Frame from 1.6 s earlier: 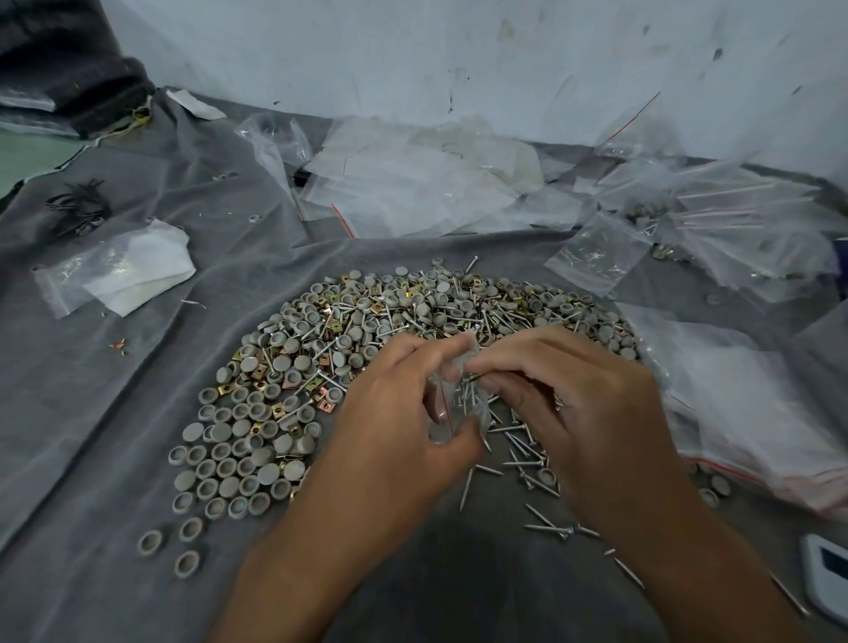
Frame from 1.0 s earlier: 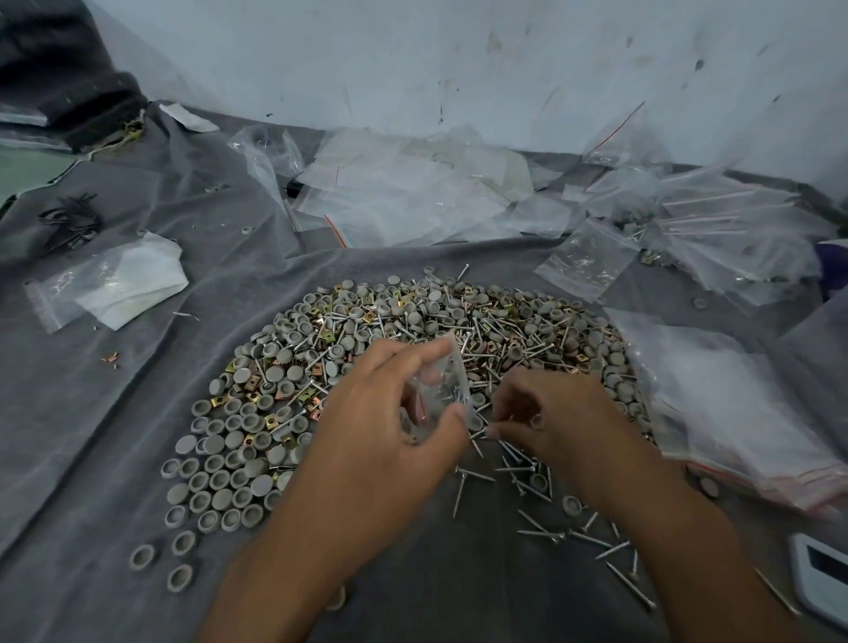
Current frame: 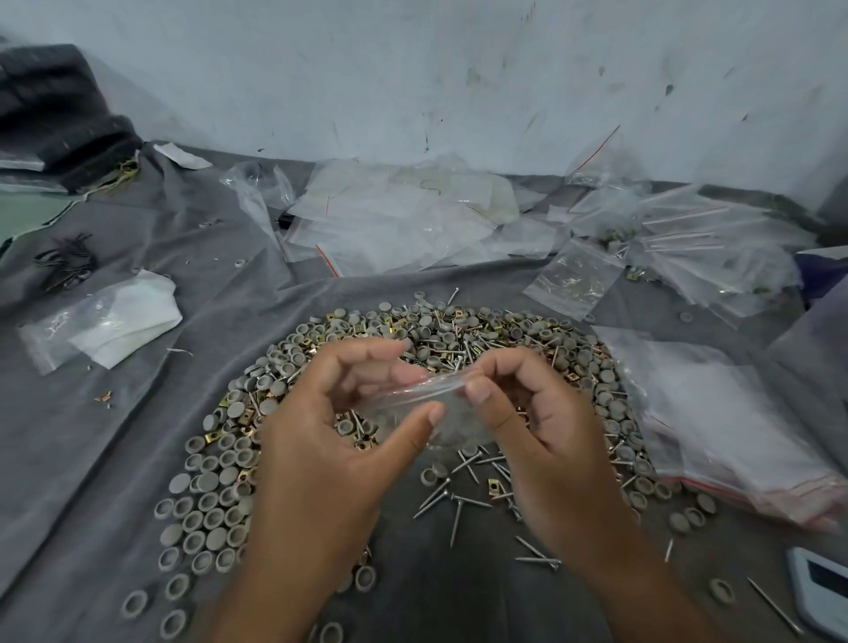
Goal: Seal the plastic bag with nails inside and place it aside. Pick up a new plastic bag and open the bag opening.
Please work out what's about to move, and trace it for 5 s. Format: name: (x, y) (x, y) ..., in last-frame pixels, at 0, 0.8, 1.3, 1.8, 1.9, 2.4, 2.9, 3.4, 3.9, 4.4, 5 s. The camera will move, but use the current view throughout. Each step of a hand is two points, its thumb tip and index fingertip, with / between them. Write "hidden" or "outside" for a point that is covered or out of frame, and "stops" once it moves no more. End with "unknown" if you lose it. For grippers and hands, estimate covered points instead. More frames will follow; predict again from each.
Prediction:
small clear zip bag: (431, 415) (429, 430) (477, 414) (490, 393) (518, 372) (644, 209) hidden hidden hidden hidden hidden
left hand: (442, 407)/(405, 345) (437, 403)/(393, 368) (416, 384)/(357, 391) (399, 379)/(349, 352) (389, 370)/(349, 347) (392, 394)/(368, 350) (394, 395)/(372, 347) (392, 391)/(379, 347) (401, 390)/(389, 351) (404, 400)/(392, 359) (481, 452)/(445, 421)
right hand: (471, 380)/(457, 389) (457, 387)/(446, 393) (519, 355)/(505, 358) (552, 334)/(537, 337) (575, 323)/(567, 324) (702, 139)/(693, 141) (736, 183)/(736, 195) (769, 510)/(736, 424) (800, 508)/(759, 466) (830, 444)/(811, 426) (448, 400)/(460, 406)

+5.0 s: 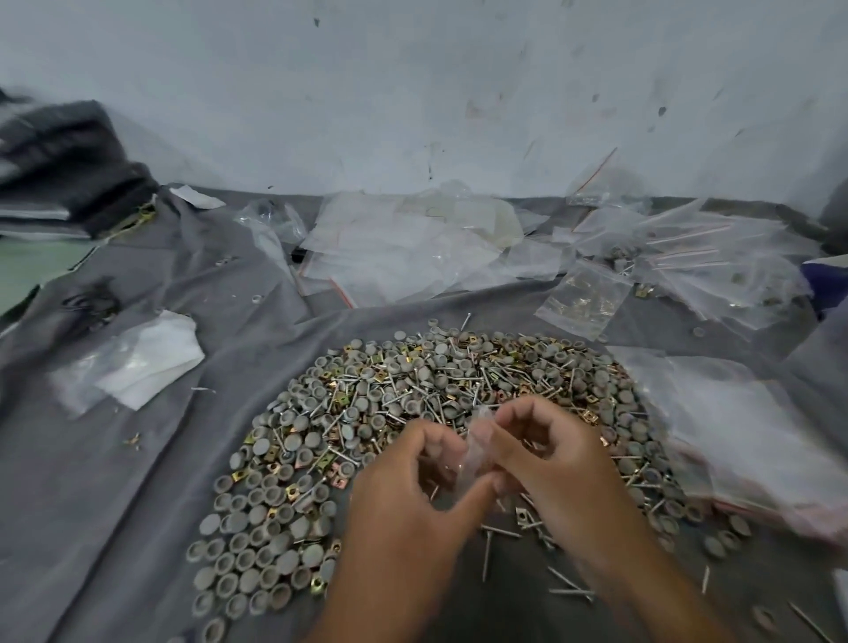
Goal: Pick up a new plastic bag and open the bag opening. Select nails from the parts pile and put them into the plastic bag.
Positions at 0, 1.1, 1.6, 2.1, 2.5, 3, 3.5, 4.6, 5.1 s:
small clear zip bag: (474, 453) (462, 459) (473, 438) (455, 425) (339, 404) (367, 427) (414, 454) (393, 448) (391, 447)
left hand: (512, 485)/(473, 454) (474, 476)/(485, 461) (441, 476)/(465, 441) (439, 472)/(459, 435) (301, 452)/(331, 387) (398, 454)/(384, 404) (460, 479)/(444, 428) (426, 467)/(408, 417) (427, 460)/(408, 409)
right hand: (476, 433)/(486, 438) (476, 459)/(480, 460) (480, 453)/(487, 465) (476, 475)/(479, 491) (425, 403)/(408, 374) (431, 403)/(421, 406) (440, 476)/(438, 474) (510, 389)/(506, 387) (435, 417)/(441, 390)

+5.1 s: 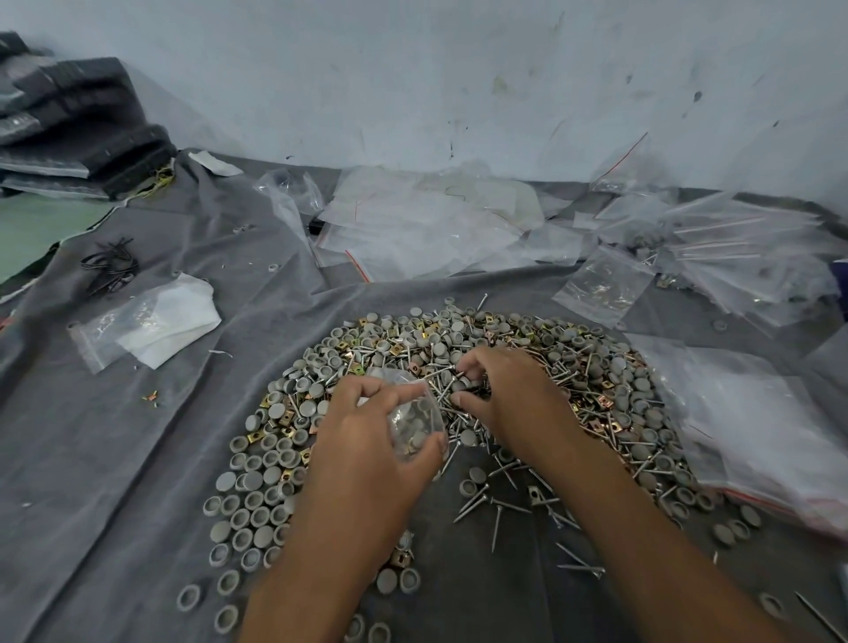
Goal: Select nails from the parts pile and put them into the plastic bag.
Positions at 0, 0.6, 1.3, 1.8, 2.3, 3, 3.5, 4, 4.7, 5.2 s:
small clear zip bag: (411, 416) (413, 417) (431, 420) (449, 427) (447, 430) (451, 418) stops
round gray cap: hidden (490, 394) (518, 394) (477, 433) hidden hidden hidden hidden hidden hidden
left hand: (447, 432)/(430, 380) (446, 435)/(430, 384) (469, 443)/(452, 388) (489, 463)/(478, 413) (488, 456)/(471, 395) (483, 452)/(469, 398) (478, 453)/(470, 394) (479, 452)/(469, 392) (486, 456)/(479, 394) (484, 456)/(480, 407)
right hand: (451, 393)/(458, 367) (478, 395)/(476, 375) (517, 398)/(509, 377) (477, 456)/(479, 420) (568, 376)/(580, 367) (524, 455)/(519, 443) (505, 462)/(481, 438) (495, 468)/(489, 454) (524, 423)/(520, 422) (480, 433)/(477, 422)

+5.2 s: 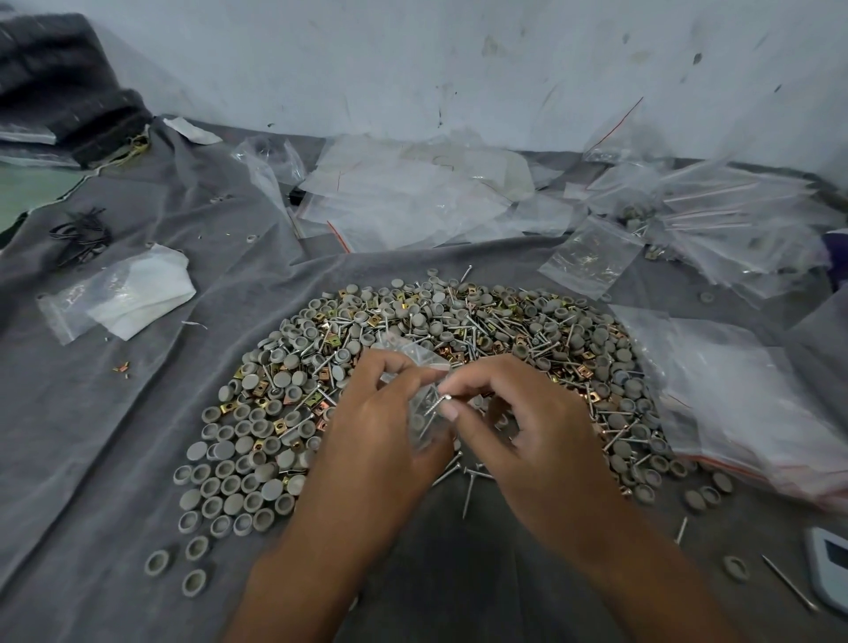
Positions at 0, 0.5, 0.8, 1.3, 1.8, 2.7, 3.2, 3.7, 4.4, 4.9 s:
silver nail: (468, 496) (468, 496) (468, 496) (468, 496) (468, 496) (468, 496) (468, 496) (468, 496) (474, 423) (478, 372)
silver nail: (482, 475) (482, 475) (482, 475) (480, 473) (483, 460) (471, 409) hidden hidden hidden hidden
left hand: (454, 423)/(451, 375) (449, 430)/(449, 372) (456, 427)/(449, 364) (456, 427)/(449, 358) (457, 430)/(449, 359) (459, 429)/(449, 381) (463, 427)/(454, 369) (453, 426)/(443, 356) (446, 427)/(439, 356) (456, 428)/(447, 360)
right hand: (447, 400)/(443, 389) (436, 417)/(430, 404) (454, 400)/(454, 386) (468, 477)/(461, 455) (480, 452)/(471, 442) (453, 417)/(447, 379) (448, 414)/(452, 370) (468, 440)/(487, 422) (443, 477)/(435, 457) (497, 369)/(495, 351)

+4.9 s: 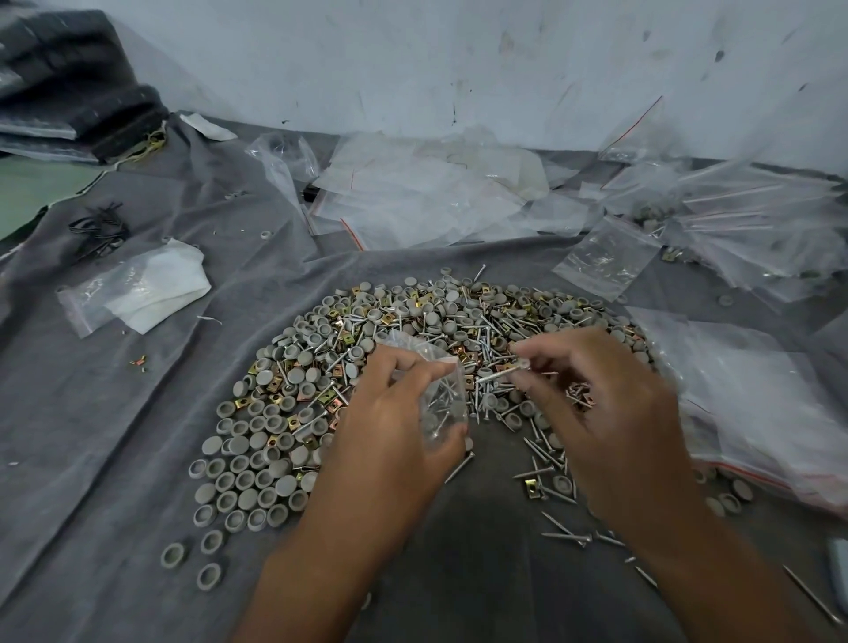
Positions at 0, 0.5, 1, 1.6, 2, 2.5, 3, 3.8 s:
left hand: (472, 429)/(464, 359) (478, 432)/(467, 363) (474, 431)/(470, 376) (437, 377)/(445, 341) (473, 400)/(451, 346) (466, 411)/(460, 358) (471, 420)/(468, 357) (468, 427)/(463, 372)
right hand: (516, 369)/(514, 351) (476, 399)/(479, 392) (454, 416)/(461, 390) (532, 381)/(522, 354) (522, 379)/(507, 369) (514, 370)/(502, 359) (520, 363)/(523, 360) (447, 413)/(462, 399)

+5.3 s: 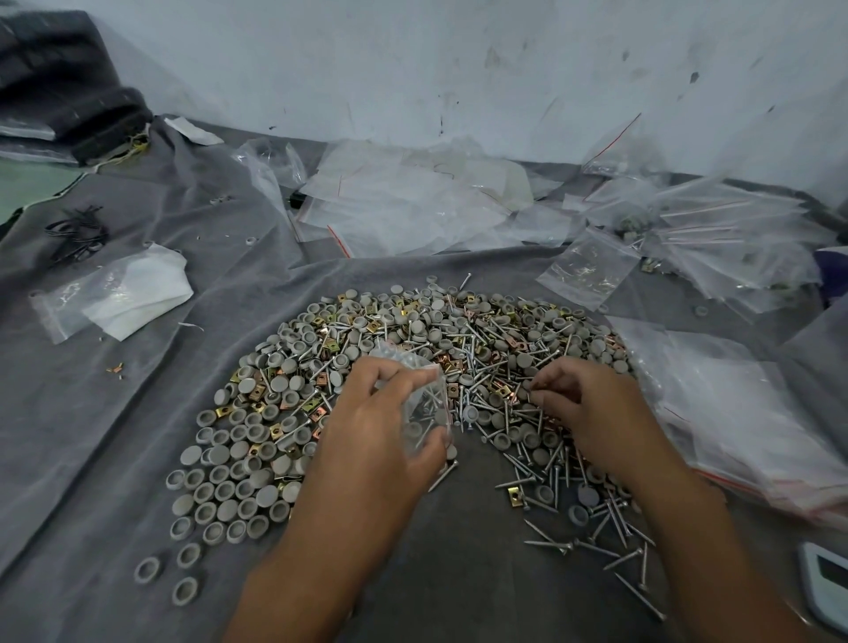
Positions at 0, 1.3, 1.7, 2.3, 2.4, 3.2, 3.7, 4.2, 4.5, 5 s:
right hand: (529, 392)/(530, 389) (496, 370)/(499, 366) (428, 415)/(431, 402) (529, 372)/(522, 362) (515, 382)/(516, 373) (490, 397)/(483, 382) (489, 394)/(489, 390) (482, 389)/(481, 390) (502, 369)/(495, 374) (439, 412)/(439, 392)

